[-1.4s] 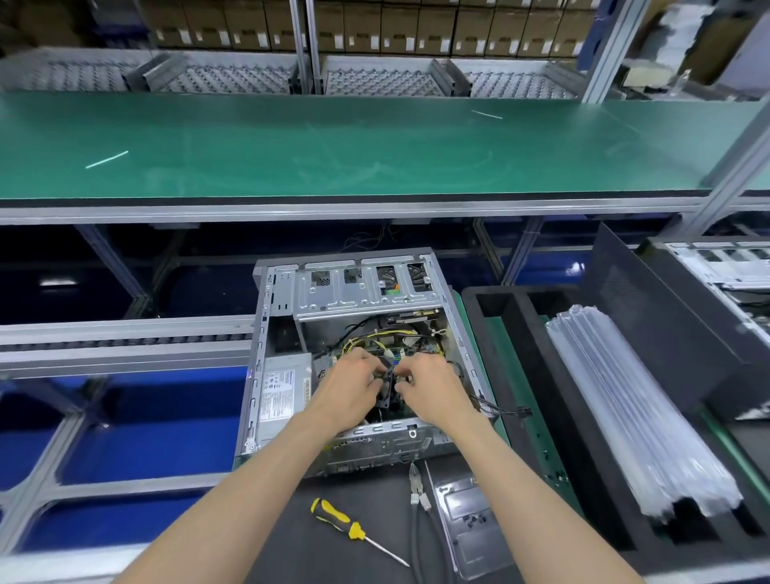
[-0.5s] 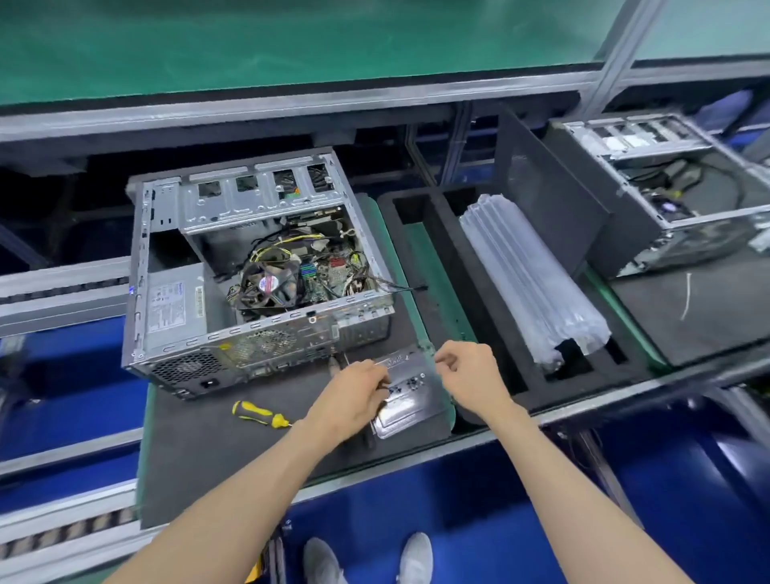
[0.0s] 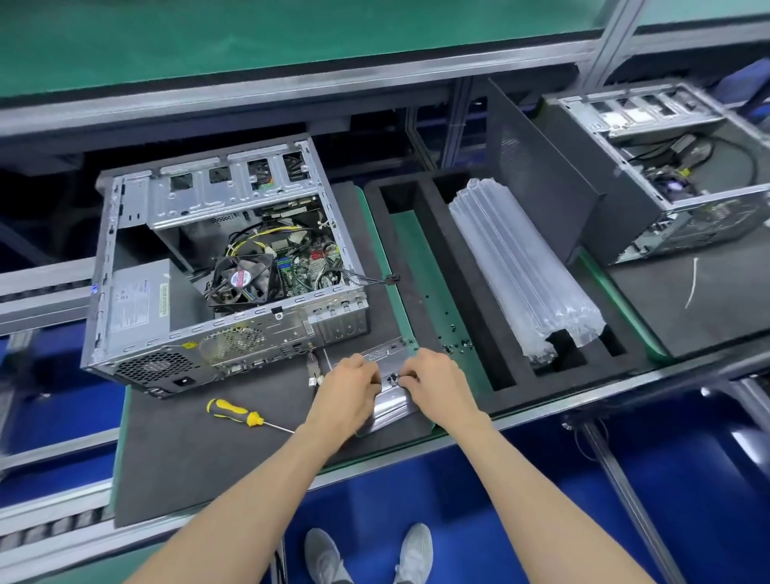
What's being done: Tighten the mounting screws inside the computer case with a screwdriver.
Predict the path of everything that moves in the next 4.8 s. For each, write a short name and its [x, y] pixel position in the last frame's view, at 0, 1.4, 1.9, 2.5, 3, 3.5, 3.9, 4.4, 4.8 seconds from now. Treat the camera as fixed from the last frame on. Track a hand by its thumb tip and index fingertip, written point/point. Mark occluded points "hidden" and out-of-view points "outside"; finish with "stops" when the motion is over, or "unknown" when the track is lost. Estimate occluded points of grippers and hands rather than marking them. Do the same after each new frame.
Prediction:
left hand: [374, 377]/[377, 378] [399, 373]/[401, 375] [359, 360]/[357, 364] [385, 339]/[391, 339] [376, 348]/[374, 354] [341, 357]/[350, 355] [335, 366]/[344, 362] [367, 345]/[370, 349] [373, 383]/[366, 386]
right hand: [400, 369]/[400, 372] [417, 376]/[409, 367] [410, 363]/[404, 369] [414, 362]/[410, 366] [411, 362]/[405, 363] [390, 340]/[386, 349] [402, 346]/[398, 353] [411, 362]/[404, 372] [412, 364]/[408, 372]

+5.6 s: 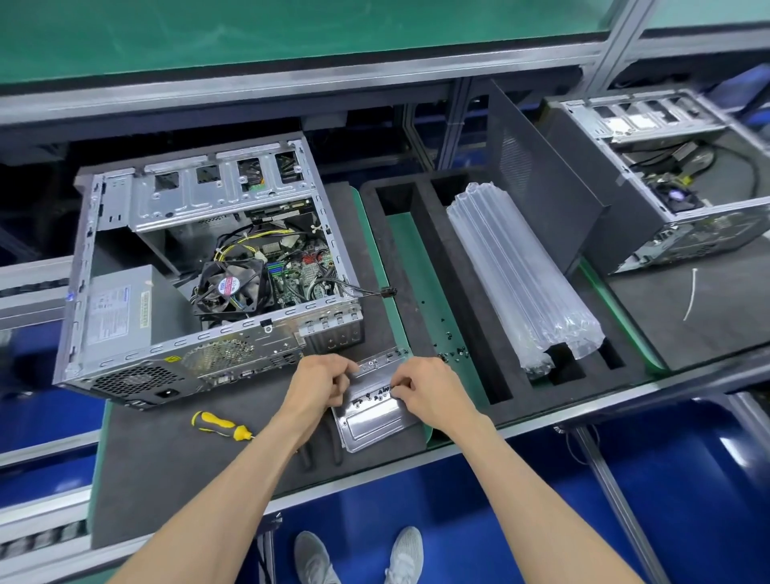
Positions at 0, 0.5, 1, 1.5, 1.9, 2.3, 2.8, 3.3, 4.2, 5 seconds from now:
yellow and black screwdriver: [239, 432] [239, 432] [239, 432] [239, 432] [239, 432] [239, 432] [239, 432] [239, 432] [216, 424] [294, 235]
small silver screw: hidden hidden hidden hidden [321, 390] [314, 392] [305, 394] hidden hidden hidden
small silver screw: hidden hidden hidden hidden [334, 390] [324, 394] [311, 398] hidden hidden hidden
left hand: [338, 367]/[354, 376] [338, 392]/[353, 360] [326, 398]/[350, 367] [309, 346]/[363, 349] [309, 341]/[360, 342] [334, 391]/[358, 348] [321, 356]/[353, 347] [342, 360]/[356, 361] [168, 410]/[178, 402] [199, 287]/[214, 285]
right hand: [393, 383]/[392, 386] [396, 376]/[393, 384] [383, 385]/[381, 386] [336, 378]/[316, 373] [355, 364]/[332, 347] [408, 376]/[396, 379] [389, 367]/[387, 373] [344, 364]/[358, 362] [217, 435]/[222, 410] [302, 220]/[314, 186]

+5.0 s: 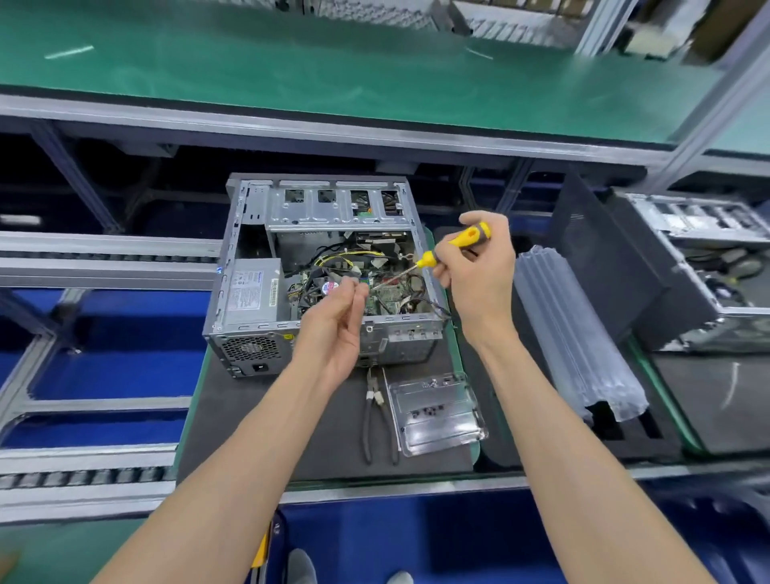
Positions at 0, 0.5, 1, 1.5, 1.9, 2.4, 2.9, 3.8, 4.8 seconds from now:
yellow and black screwdriver: [431, 258] [443, 254] [463, 259] [506, 317] [497, 384] [505, 390] [507, 381] [498, 373] [502, 304]
left hand: [348, 282]/[358, 282] [375, 263]/[380, 265] [397, 267]/[401, 267] [429, 356]/[428, 366] [444, 405]/[443, 402] [483, 426]/[482, 426] [443, 395]/[449, 399] [432, 406]/[438, 403] [421, 317]/[423, 328]
right hand: [444, 247]/[461, 225] [460, 247]/[481, 230] [477, 249]/[498, 241] [528, 299]/[535, 295] [507, 359]/[507, 351] [519, 369]/[519, 369] [521, 357]/[523, 356] [513, 349]/[521, 349] [528, 273]/[528, 281]

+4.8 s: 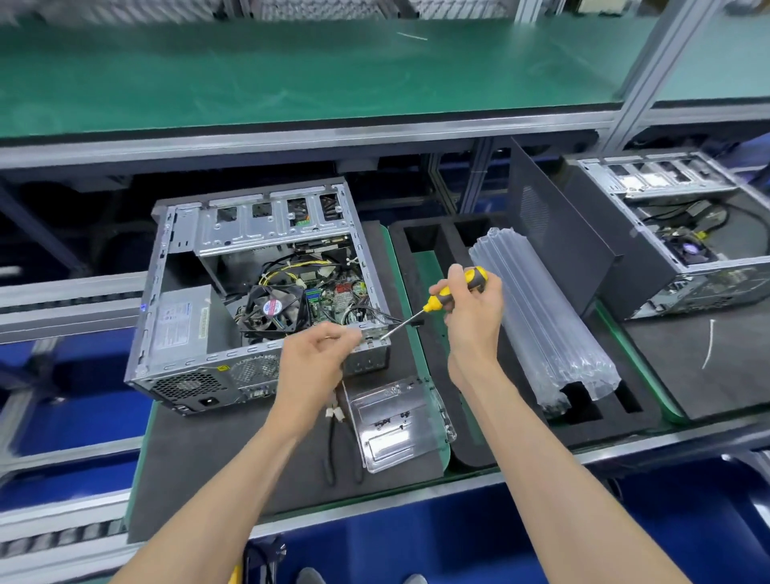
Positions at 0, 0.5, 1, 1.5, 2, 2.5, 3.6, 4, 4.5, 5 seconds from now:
yellow and black screwdriver: [434, 303] [306, 250] [284, 223] [306, 191] [306, 178] [298, 186] [297, 192] [303, 192] [341, 188] [349, 201]
small silver screw: hidden hidden hidden hidden hidden hidden [244, 192] [255, 198] [290, 175] [302, 190]
left hand: [354, 328]/[358, 340] [236, 260]/[250, 255] [232, 242]/[238, 237] [248, 207]/[262, 202] [253, 197]/[267, 194] [246, 197]/[258, 193] [236, 190]/[250, 187] [249, 199]/[258, 193] [278, 255]/[280, 248] [315, 246]/[303, 243]
right hand: [458, 265]/[461, 274] [327, 227]/[340, 229] [303, 205]/[312, 205] [323, 177]/[332, 177] [317, 162]/[326, 169] [309, 179]/[314, 179] [307, 184]/[312, 186] [309, 185]/[315, 185] [349, 180]/[357, 182] [358, 196]/[364, 194]

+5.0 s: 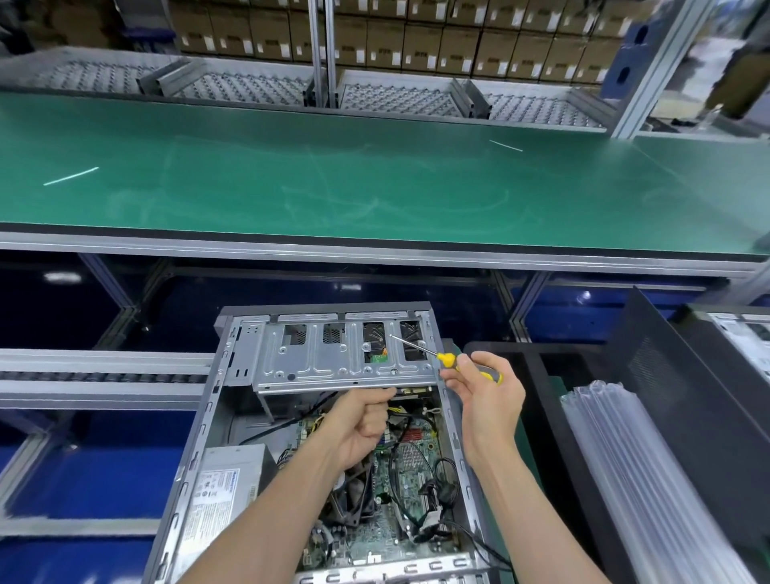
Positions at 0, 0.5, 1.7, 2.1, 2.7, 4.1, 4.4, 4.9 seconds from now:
yellow and black screwdriver: [448, 359] [439, 359] [433, 360] [430, 362] [408, 346] [365, 343] stops
small silver screw: [392, 336] [385, 340] [382, 344] [379, 352] [367, 364] hidden hidden hidden
right hand: [461, 357]/[468, 353] [453, 356]/[463, 349] [449, 356]/[458, 347] [443, 359]/[455, 348] [414, 331]/[427, 319] [365, 319]/[366, 316] [362, 322]/[354, 310] [344, 311]/[359, 307]

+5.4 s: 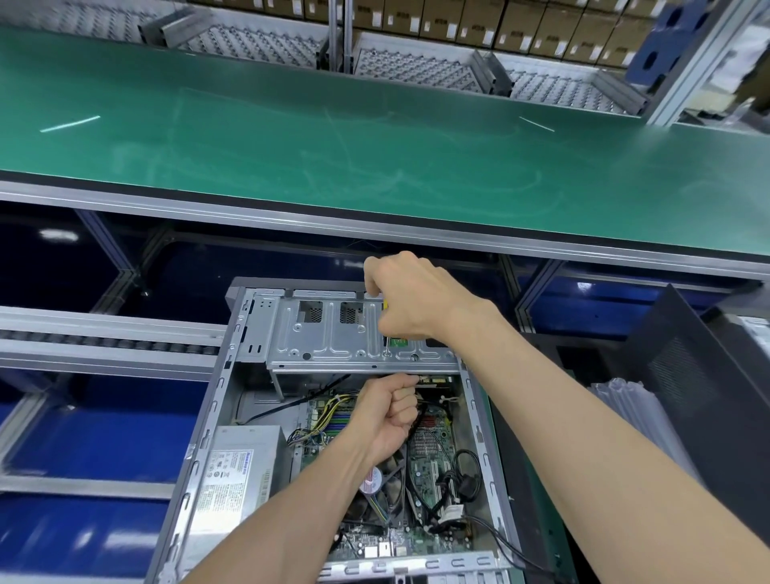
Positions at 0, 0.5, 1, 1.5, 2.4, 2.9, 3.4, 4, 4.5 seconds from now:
yellow and black screwdriver: [386, 309] [390, 327] [384, 309] [388, 327] [395, 300] [404, 306] [405, 358] [420, 331] [420, 335]
left hand: [416, 385]/[391, 385] [416, 385]/[390, 384] [417, 385]/[392, 385] [416, 384]/[393, 385] [417, 386]/[394, 384] [357, 362]/[361, 377] [359, 329]/[406, 316] [397, 334]/[413, 339] [363, 314]/[372, 309]
right hand: [391, 309]/[380, 290] [376, 290]/[390, 287] [386, 304]/[380, 287] [376, 289]/[389, 286] [400, 302]/[390, 289] [410, 311]/[409, 299] [382, 367]/[392, 370] [409, 335]/[421, 348] [411, 338]/[414, 339]

